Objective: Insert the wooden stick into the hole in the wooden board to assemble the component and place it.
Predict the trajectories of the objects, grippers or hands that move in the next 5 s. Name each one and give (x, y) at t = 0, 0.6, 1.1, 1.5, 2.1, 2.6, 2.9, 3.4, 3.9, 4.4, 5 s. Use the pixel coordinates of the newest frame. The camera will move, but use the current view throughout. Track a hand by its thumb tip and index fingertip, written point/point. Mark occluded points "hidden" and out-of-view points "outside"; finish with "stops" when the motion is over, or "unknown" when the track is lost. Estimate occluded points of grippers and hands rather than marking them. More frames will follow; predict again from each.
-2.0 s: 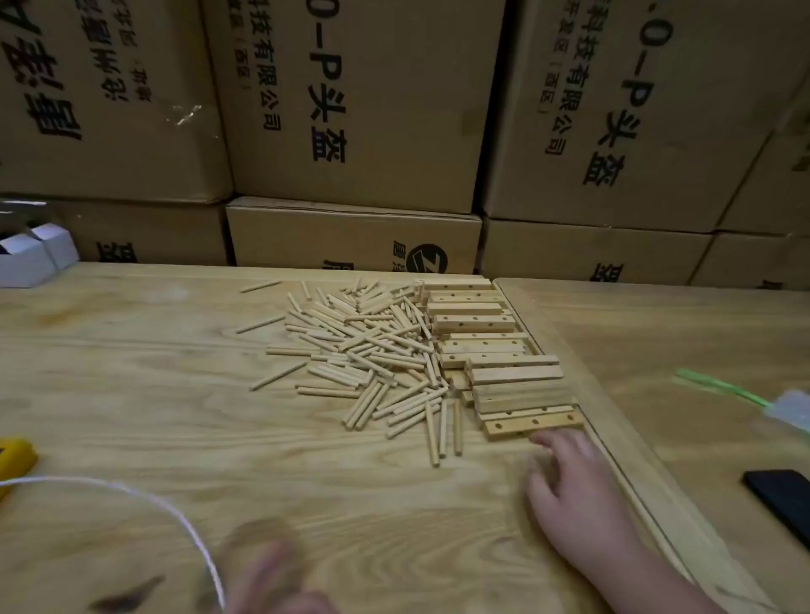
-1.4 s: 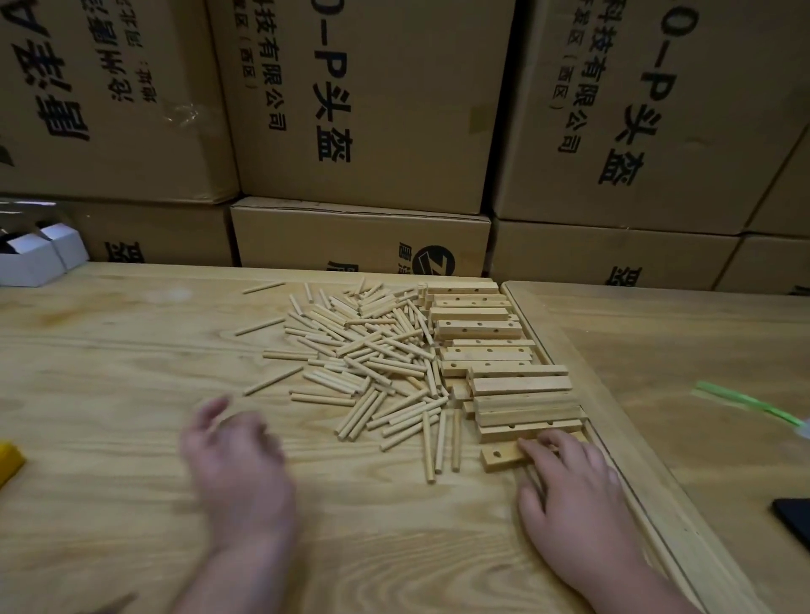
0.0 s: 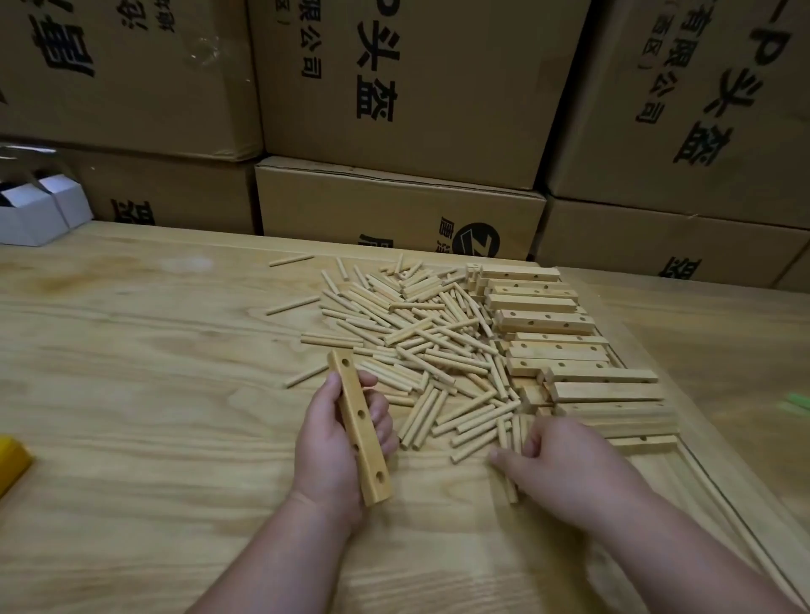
wooden bar with holes: (359, 427) (358, 407) (354, 397) (364, 415) (371, 419) (377, 408) (369, 387) (355, 375) (363, 373) (367, 370) (354, 345)
round wooden stick: (508, 466) (486, 403) (471, 367) (406, 381) (420, 367) (426, 361) (425, 337) (403, 315) (417, 324) (421, 323) (376, 275)
round wooden stick: (516, 434) (494, 404) (471, 360) (434, 383) (445, 364) (461, 356) (489, 351) (409, 365) (399, 374) (405, 370) (396, 320)
round wooden stick: hidden hidden (481, 387) (453, 404) (464, 390) (472, 382) (498, 371) (455, 386) (445, 387) (453, 386) (411, 390)
left hand: (343, 369)/(371, 383) (358, 356)/(388, 363) (360, 343)/(388, 350) (388, 364)/(393, 362) (392, 371)/(397, 374) (397, 369)/(405, 366) (379, 363)/(398, 360) (355, 357)/(385, 348) (367, 356)/(390, 351) (361, 362)/(388, 349) (361, 350)/(372, 331)
right hand: (490, 447)/(531, 472) (485, 408)/(494, 402) (457, 363)/(470, 356) (425, 400)/(414, 381) (442, 384)/(434, 367) (442, 369)/(433, 371) (467, 349)/(454, 331) (424, 380)/(411, 370) (418, 387)/(414, 379) (427, 377)/(434, 356) (416, 397)/(402, 386)

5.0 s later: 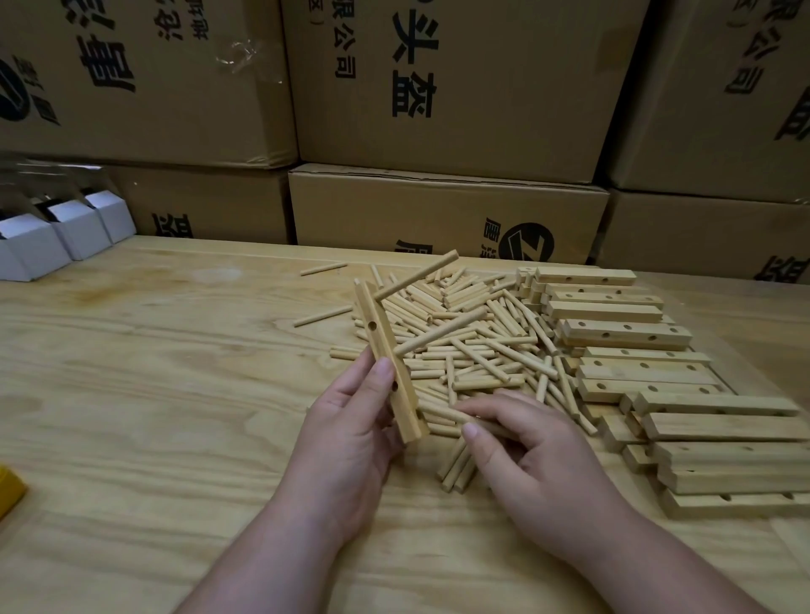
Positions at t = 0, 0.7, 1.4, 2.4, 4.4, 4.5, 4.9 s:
wooden bar with holes: (389, 361) (420, 357) (424, 357) (414, 378) hidden hidden hidden
round wooden stick: (415, 275) (496, 323) (496, 319) (422, 288) hidden hidden hidden
round wooden stick: (440, 330) (478, 391) (485, 389) (466, 341) hidden hidden hidden
round wooden stick: (458, 417) (446, 438) (443, 442) (505, 387) hidden hidden hidden
left hand: (396, 367)/(410, 344) (422, 387)/(421, 346) (427, 395)/(436, 356) (438, 403)/(425, 373) unknown
right hand: (467, 430)/(449, 413) (453, 449)/(437, 434) (462, 443)/(448, 428) (497, 382)/(484, 380) unknown

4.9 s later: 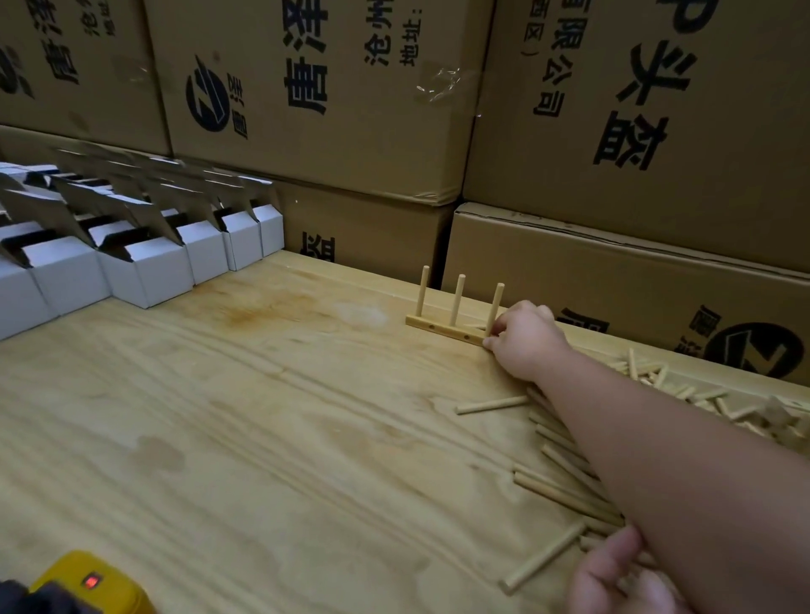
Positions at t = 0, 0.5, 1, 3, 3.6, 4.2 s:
round wooden stick: (476, 325) hidden hidden hidden outside outside

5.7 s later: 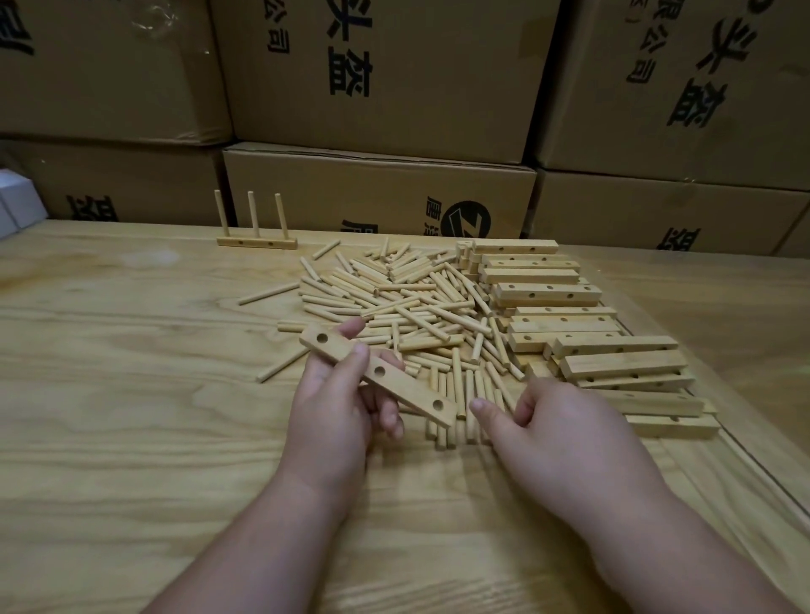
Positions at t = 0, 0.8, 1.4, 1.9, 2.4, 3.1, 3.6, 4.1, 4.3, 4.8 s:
round wooden stick: (502, 390) (509, 357) (464, 375) (473, 363) (462, 368) (469, 369) (472, 331) (408, 281) (419, 285) (471, 324)
wooden bar with holes: (378, 373) (381, 408) (392, 421) (400, 429) (392, 429) (397, 431) (400, 392) (365, 366) (369, 366) (396, 382)
round wooden stick: hidden hidden (481, 436) (481, 436) (481, 436) (481, 436) (481, 436) (484, 432) (475, 409) (449, 391)
left hand: (358, 345)/(366, 321) (370, 333)/(412, 335) (403, 343)/(418, 355) (418, 361)/(425, 350) (416, 364)/(425, 362) (423, 367)/(426, 359) (409, 358)/(424, 366) (352, 322)/(391, 327) (359, 324)/(393, 329) (404, 341)/(420, 347)
right hand: (473, 396)/(525, 431) (494, 366)/(506, 403) (463, 385)/(463, 375) (480, 374)/(474, 359) (471, 376)/(463, 358) (478, 375)/(468, 359) (510, 351)/(512, 323) (488, 416)/(474, 407) (481, 407)/(474, 405) (467, 396)/(457, 386)

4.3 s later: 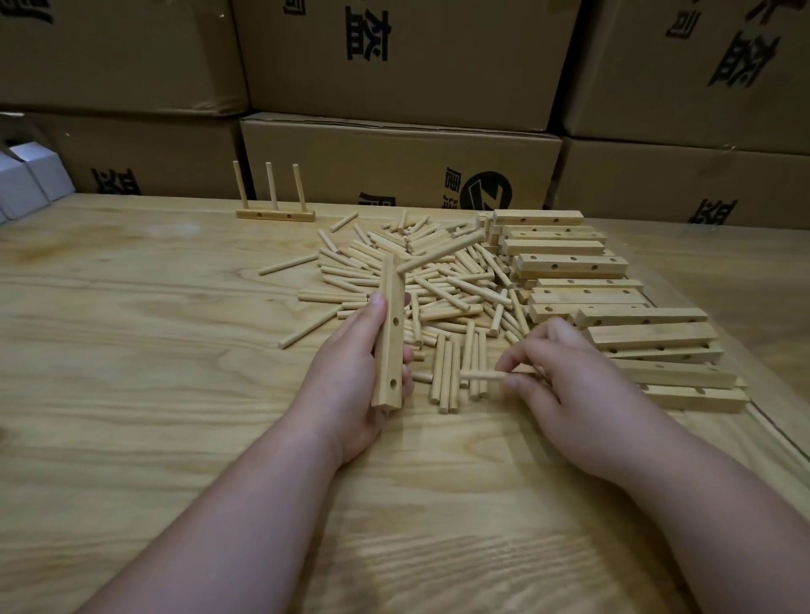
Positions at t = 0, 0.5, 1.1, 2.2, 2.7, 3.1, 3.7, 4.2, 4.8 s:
round wooden stick: (440, 252) (494, 291) (495, 292) (485, 287) (490, 296) (471, 282) (434, 257) (436, 258) (405, 250)
wooden bar with holes: (390, 332) (417, 346) (418, 348) (422, 358) (425, 359) (414, 353) (396, 342) (396, 342) (375, 334)
round wooden stick: (496, 375) (471, 355) (478, 349) (472, 356) (479, 359) (473, 345) (447, 315) (448, 316) (423, 300)
left hand: (379, 290)/(413, 297) (425, 308)/(441, 313) (417, 305)/(438, 316) (408, 305)/(432, 350) (410, 306)/(432, 352) (389, 301)/(425, 341) (361, 294)/(408, 342) (361, 293)/(405, 337) (355, 291)/(389, 318)
right hand: (501, 375)/(494, 373) (488, 362)/(477, 353) (480, 355)/(471, 338) (469, 361)/(456, 351) (472, 360)/(460, 355) (469, 353)/(476, 297) (422, 399)/(473, 411) (473, 377)/(482, 398) (487, 379)/(472, 364)

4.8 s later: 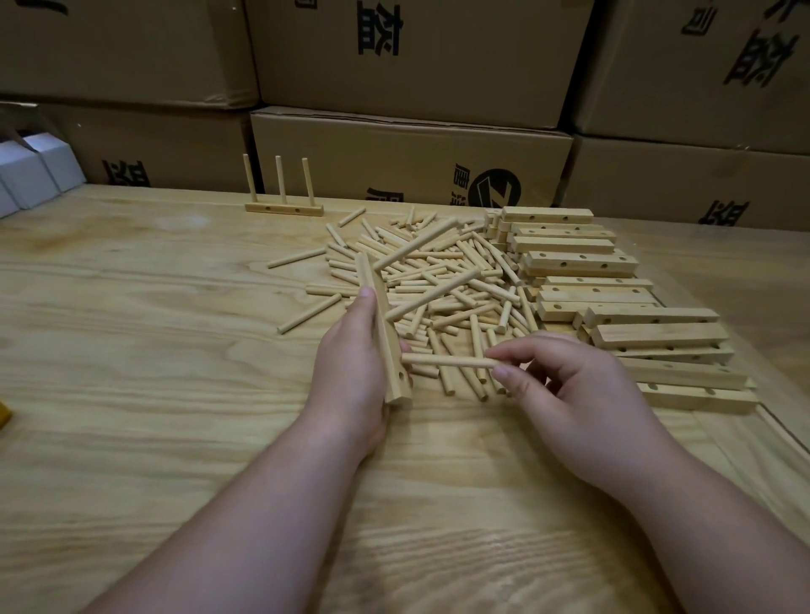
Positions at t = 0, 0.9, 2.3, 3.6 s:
round wooden stick: (415, 244) (444, 251) (395, 241) (378, 260)
wooden bar with holes: (383, 328) (394, 326) (430, 320) (393, 344)
round wooden stick: (433, 294) (453, 309) (449, 264) (388, 275)
round wooden stick: (452, 361) (460, 377) (508, 288) (409, 307)
left hand: (365, 284)/(398, 312) (376, 281)/(418, 308) (405, 294)/(401, 285) (302, 276)/(350, 259)
right hand: (496, 374)/(481, 360) (498, 386)/(483, 372) (473, 197)/(459, 175) (318, 188)/(303, 195)

